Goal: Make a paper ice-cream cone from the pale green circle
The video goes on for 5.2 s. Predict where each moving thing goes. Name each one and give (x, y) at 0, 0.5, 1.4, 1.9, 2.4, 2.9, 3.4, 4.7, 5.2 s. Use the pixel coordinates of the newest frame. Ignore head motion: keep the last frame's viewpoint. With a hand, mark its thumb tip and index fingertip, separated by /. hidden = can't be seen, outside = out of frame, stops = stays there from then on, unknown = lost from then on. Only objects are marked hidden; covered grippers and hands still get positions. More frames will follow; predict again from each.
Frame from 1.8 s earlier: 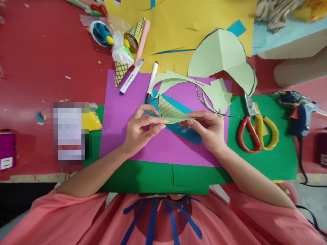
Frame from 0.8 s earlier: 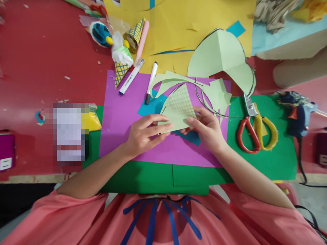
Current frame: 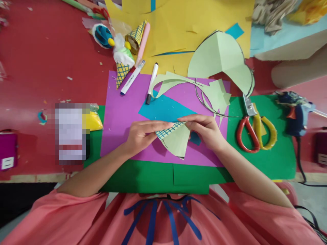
pale green paper cone piece with blue grid: (174, 138) (173, 133) (173, 133) (172, 130) (173, 127) (168, 137) (167, 143) (169, 131) (172, 135)
left hand: (162, 128)/(174, 125) (161, 131)/(174, 131) (159, 134)/(173, 134) (161, 134)/(175, 132) (165, 133)/(177, 132) (164, 123)/(171, 119) (173, 139)/(177, 136) (168, 127)/(164, 133) (167, 126)/(164, 127)
right hand: (186, 122)/(179, 120) (188, 118)/(182, 117) (189, 115)/(181, 117) (188, 117)/(184, 113) (185, 118)/(182, 113) (181, 124)/(179, 120) (175, 128)/(173, 124) (172, 132)/(176, 134) (175, 133)/(177, 135)

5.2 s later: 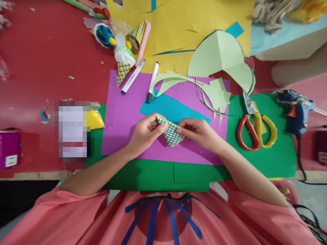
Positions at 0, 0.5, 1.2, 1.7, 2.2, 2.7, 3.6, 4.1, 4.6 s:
pale green paper cone piece with blue grid: (172, 133) (175, 130) (175, 129) (176, 130) (176, 132) (177, 136) (175, 143) stops
dark blue hot glue gun: (297, 109) (297, 109) (297, 109) (297, 109) (303, 109) hidden (199, 116) stops
left hand: (167, 124)/(165, 125) (167, 122)/(165, 123) (165, 120)/(161, 122) (163, 120)/(160, 123) (164, 122)/(162, 124) (167, 124)/(164, 126) (169, 130)/(163, 133) stops
right hand: (176, 131)/(178, 133) (178, 126)/(180, 127) (178, 124)/(180, 126) (287, 123)/(301, 115) (282, 119)/(296, 119) (277, 119)/(293, 107) (192, 128)/(192, 121) (191, 127)/(192, 123) (192, 129)/(192, 124)

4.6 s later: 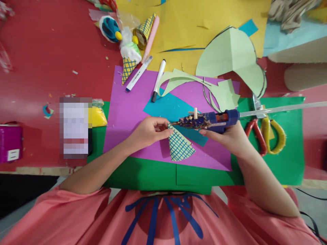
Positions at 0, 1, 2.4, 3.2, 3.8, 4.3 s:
pale green paper cone piece with blue grid: (179, 145) (178, 141) (179, 139) (178, 136) (176, 133) (174, 129)
dark blue hot glue gun: (211, 121) (214, 122) (214, 121) (217, 121) (221, 120) (226, 118)
left hand: (174, 131)/(168, 134) (172, 126)/(166, 129) (171, 126)/(169, 129) (169, 122)/(165, 125) (166, 119)/(163, 121) (161, 116)/(160, 118)
right hand: (198, 132)/(198, 126) (200, 131)/(200, 125) (199, 130)/(200, 126) (200, 130)/(201, 125) (202, 129)/(202, 123) (205, 127)/(206, 122)

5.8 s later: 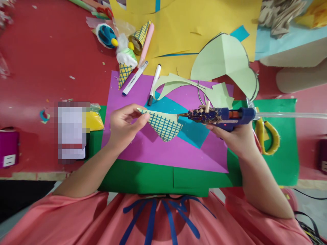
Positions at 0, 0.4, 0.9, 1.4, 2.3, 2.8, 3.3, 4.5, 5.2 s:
pale green paper cone piece with blue grid: (165, 125) (164, 125) (165, 126) (172, 135) (173, 118) (175, 120) (178, 125) (175, 131) (173, 131)
dark blue hot glue gun: (224, 117) (223, 116) (226, 112) (311, 127) (300, 132) stops
left hand: (147, 112)/(147, 115) (148, 113)/(146, 114) (147, 113)/(146, 115) (157, 122)/(157, 124) (161, 118)/(160, 115) (166, 123)/(164, 118) (165, 123)/(165, 121) (168, 125)/(166, 124) (168, 127)/(162, 113)
right hand: (205, 126)/(206, 122) (205, 125)/(206, 120) (211, 121)/(215, 119) (299, 130)/(298, 143) (184, 128)/(180, 126) (185, 126)/(183, 128) (187, 123)/(193, 125) (185, 126)/(198, 123) (182, 127)/(183, 117)

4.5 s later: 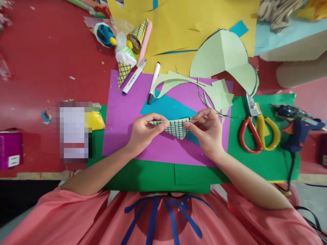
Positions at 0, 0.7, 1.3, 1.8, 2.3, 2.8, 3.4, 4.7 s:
pale green paper cone piece with blue grid: (176, 128) (173, 129) (170, 123) (176, 138) (176, 148) (175, 147) (178, 144) (176, 143)
left hand: (169, 122)/(166, 122) (168, 124)/(162, 110) (163, 122)/(156, 109) (165, 122)/(175, 113) (175, 135)/(176, 130) (171, 134)/(170, 136) (175, 139)/(171, 140) (176, 136)/(172, 136)
right hand: (185, 123)/(198, 119) (182, 124)/(184, 114) (181, 124)/(183, 127) (185, 126)/(185, 130) (183, 134)/(181, 136) (185, 134)/(184, 138) (182, 132)/(184, 135) (176, 133)/(180, 137)

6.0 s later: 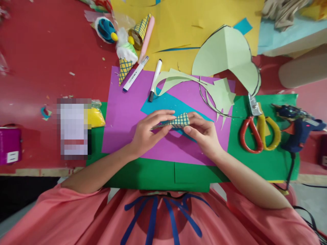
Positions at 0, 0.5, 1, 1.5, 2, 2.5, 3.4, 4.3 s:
pale green paper cone piece with blue grid: (178, 122) (179, 123) (181, 123) (182, 121) (185, 117) (185, 116) (185, 120) (187, 121)
left hand: (172, 127)/(177, 118) (171, 132)/(180, 125) (172, 130)/(179, 123) (171, 128)/(175, 116) (166, 122)/(169, 116) (166, 128)/(171, 113) (172, 129)/(174, 117) (175, 133)/(180, 116)
right hand: (182, 126)/(180, 128) (179, 128)/(178, 131) (179, 126)/(179, 127) (185, 123)/(183, 124) (190, 119)/(189, 121) (189, 119)/(189, 120) (180, 131)/(180, 132) (179, 132)/(176, 132)

